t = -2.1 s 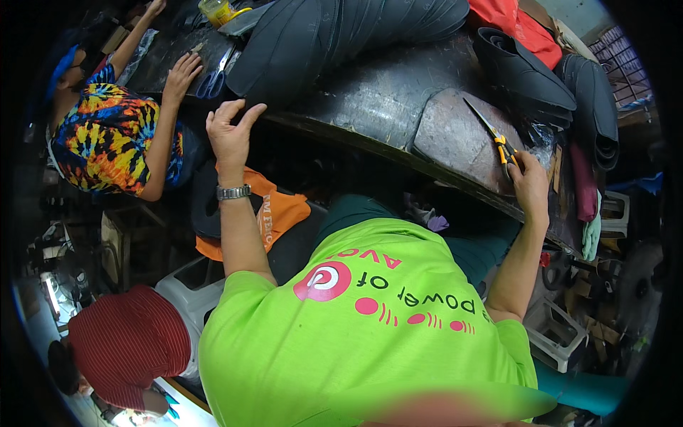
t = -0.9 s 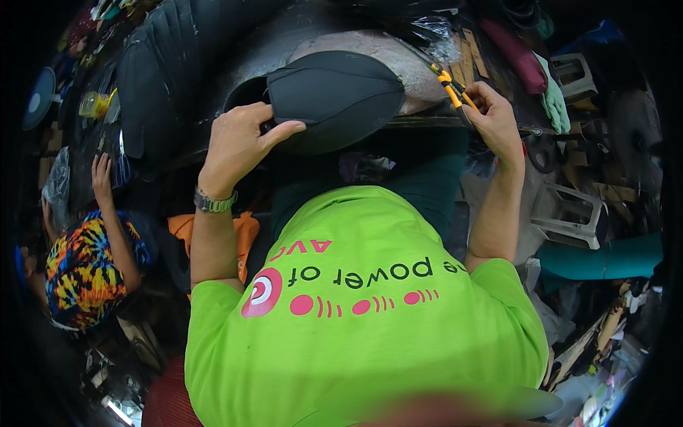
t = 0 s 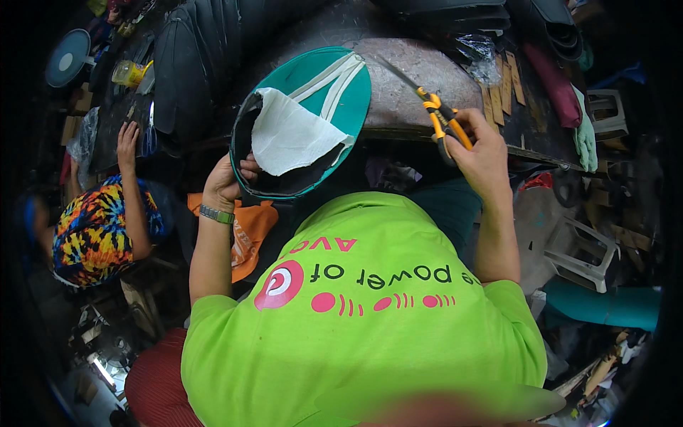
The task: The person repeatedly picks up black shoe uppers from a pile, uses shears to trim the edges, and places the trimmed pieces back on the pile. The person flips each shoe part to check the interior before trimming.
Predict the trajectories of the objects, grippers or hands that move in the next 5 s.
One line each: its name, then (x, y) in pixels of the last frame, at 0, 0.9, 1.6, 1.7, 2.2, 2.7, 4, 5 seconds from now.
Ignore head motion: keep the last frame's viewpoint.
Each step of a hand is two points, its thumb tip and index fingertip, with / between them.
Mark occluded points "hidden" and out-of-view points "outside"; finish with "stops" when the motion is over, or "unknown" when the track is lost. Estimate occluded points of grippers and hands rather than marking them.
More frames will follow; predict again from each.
orange and black shears: (431, 104) (393, 96) (410, 68) (394, 67) (394, 67) (394, 67) (373, 114) (333, 135)
black shoe upper with teal lining: (302, 123) (303, 122) (304, 125) (305, 126) (307, 132) (311, 130) (286, 140) (286, 146)
left hand: (243, 146)/(250, 148) (224, 130)/(250, 137) (227, 137)/(249, 148) (228, 137)/(249, 150) (230, 134)/(247, 142) (230, 135)/(248, 140) (217, 165)/(229, 165) (217, 163)/(229, 165)
right hand: (444, 139)/(457, 119) (429, 127)/(442, 114) (454, 89)/(463, 71) (427, 75)/(431, 57) (374, 67)/(378, 61) (413, 71)/(415, 72) (435, 149)/(421, 126) (385, 152)/(381, 142)

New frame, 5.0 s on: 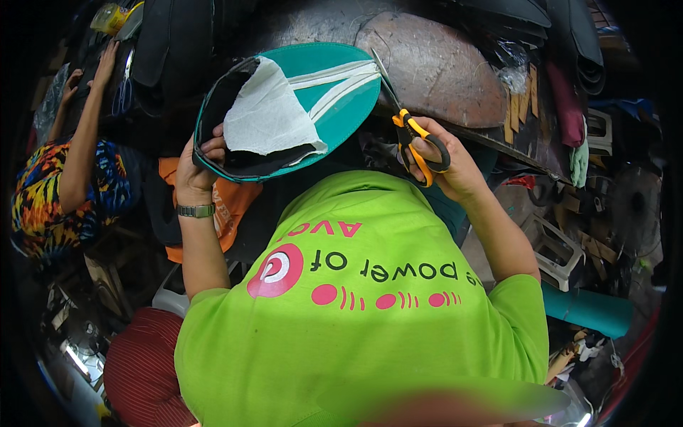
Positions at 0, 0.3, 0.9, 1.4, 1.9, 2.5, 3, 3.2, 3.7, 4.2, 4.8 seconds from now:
orange and black shears: (404, 120) (402, 129) (400, 129) (406, 126) (417, 131) (411, 121) (421, 118) (474, 93) (460, 117) (431, 88) (474, 73)
black shoe upper with teal lining: (286, 110) (285, 112) (286, 111) (287, 112) (281, 113) (282, 113) (273, 114) (205, 98) (321, 85) (316, 85) (340, 29)
left hand: (201, 124)/(215, 126) (199, 124)/(214, 127) (201, 123)/(216, 127) (203, 127)/(216, 128) (201, 139)/(207, 138) (199, 136)/(207, 139) (176, 143)/(191, 129) (189, 178)/(170, 145) (280, 164)/(289, 154) (279, 162)/(294, 153) (251, 110)/(231, 87)
right hand: (413, 138)/(401, 124) (423, 135)/(402, 125) (419, 137)/(401, 125) (418, 137)/(406, 122) (422, 149)/(416, 130) (414, 149)/(421, 114) (434, 140)/(434, 111) (463, 115)/(472, 91) (449, 145)/(462, 111) (435, 110)/(440, 83) (470, 98)/(475, 74)

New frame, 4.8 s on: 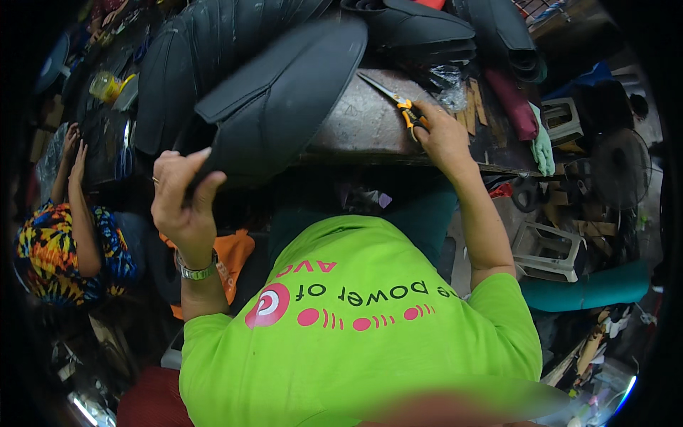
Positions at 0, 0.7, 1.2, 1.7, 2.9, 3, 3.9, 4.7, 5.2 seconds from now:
orange and black shears: (403, 105) (400, 104) (398, 106) (404, 105) (415, 107) (426, 99) (399, 121) (399, 113) (429, 118)
black shoe upper with teal lining: (280, 101) outside (407, 18) (415, 21) stops
black shoe upper with teal lining: (162, 91) (162, 91) (162, 91) (162, 91) (190, 127) (288, 142) (303, 139) (300, 142) (305, 146)
left hand: (230, 172)/(213, 155) outside (339, 6)/outside (340, 31)/(352, 8) (173, 188)/(158, 180) (254, 187)/(253, 171) (287, 200)/(285, 185) (290, 205)/(286, 189) (192, 182)/(208, 162)
right hand: (418, 129)/(418, 106) (414, 127)/(415, 105) (413, 129)/(413, 107) (416, 126)/(424, 105) (432, 126)/(438, 123) (438, 125)/(440, 122) (415, 144)/(426, 136) (418, 131)/(426, 123) (417, 119)/(424, 117)

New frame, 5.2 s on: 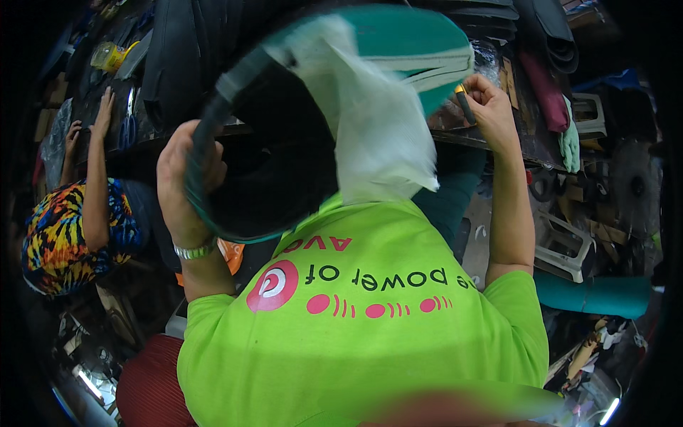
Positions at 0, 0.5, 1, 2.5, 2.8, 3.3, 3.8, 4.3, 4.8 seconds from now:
orange and black shears: (461, 94) (441, 96) (428, 93) (401, 126) (451, 75) (454, 73) (419, 54) (414, 57) (407, 54)
black shoe upper with teal lining: (326, 112) (306, 115) (305, 114) (304, 112) (202, 109) (336, 110) (304, 78) outside outside
left hand: (194, 152)/(214, 128) (242, 146)/(261, 130) (235, 137)/(262, 130) (230, 134)/(258, 123) (187, 153)/(178, 129) (310, 188)/(318, 176) (219, 137)/(207, 107) unknown
right hand: (447, 93)/(455, 92) (456, 125)/(467, 107) (446, 121)/(454, 107) (428, 152)/(430, 133) (455, 111)/(457, 102) (459, 100)/(460, 93) (428, 76)/(434, 68) (423, 83)/(431, 72) (423, 83)/(430, 73)

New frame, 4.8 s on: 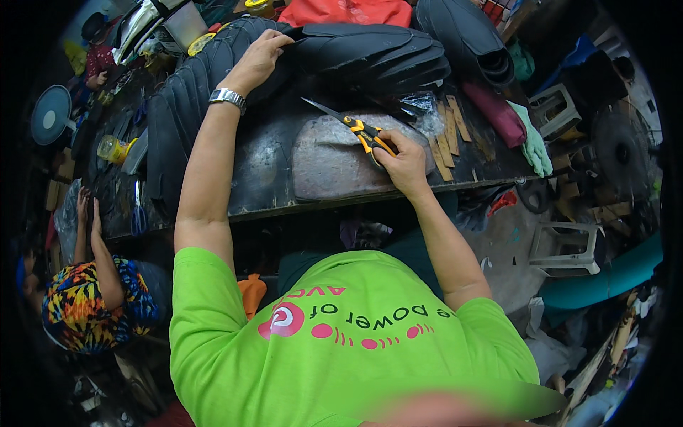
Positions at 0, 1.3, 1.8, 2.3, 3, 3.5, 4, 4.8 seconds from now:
orange and black shears: (355, 127) (368, 120) (407, 107) (383, 168) (396, 184) (383, 184) (377, 188) (387, 172)
black shoe upper with teal lining: (164, 152) (164, 152) (294, 200) (300, 194) (296, 205) (293, 204) (289, 206) (288, 207)
left hand: (283, 48)/(294, 39) (161, 200)/(151, 199) (273, 243)/(271, 233) (293, 227)/(269, 223) (281, 238)/(265, 238) (275, 237)/(262, 238) (270, 239)/(261, 238) (225, 232)/(244, 231)
right hand: (374, 150)/(379, 138) (386, 143)/(388, 131) (404, 136)/(407, 127) (405, 186)/(409, 170) (411, 208)/(422, 195) (394, 210)/(409, 200) (382, 211)/(394, 211) (405, 198)/(413, 180)

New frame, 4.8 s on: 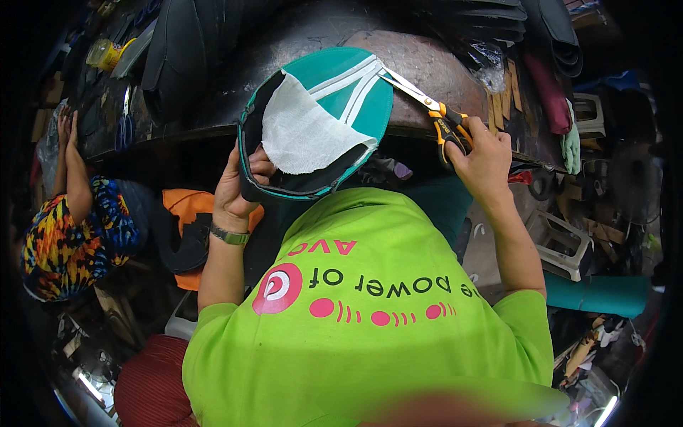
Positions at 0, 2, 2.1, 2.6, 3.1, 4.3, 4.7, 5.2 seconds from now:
orange and black shears: (438, 111) (414, 147) (407, 133) (455, 68) (460, 67) (413, 79) stops
black shoe upper with teal lining: (315, 123) (301, 123) (301, 122) (309, 49) outside outside outside outside
left hand: (230, 145)/(254, 145) (234, 161)/(238, 162) (235, 159)/(238, 161) (269, 132)/(260, 110) outside outside outside outside
right hand: (450, 145)/(464, 129) (432, 154)/(422, 177) (424, 145)/(417, 167) (446, 92)/(452, 94) (450, 94)/(455, 91) (433, 105)/(441, 84) stops

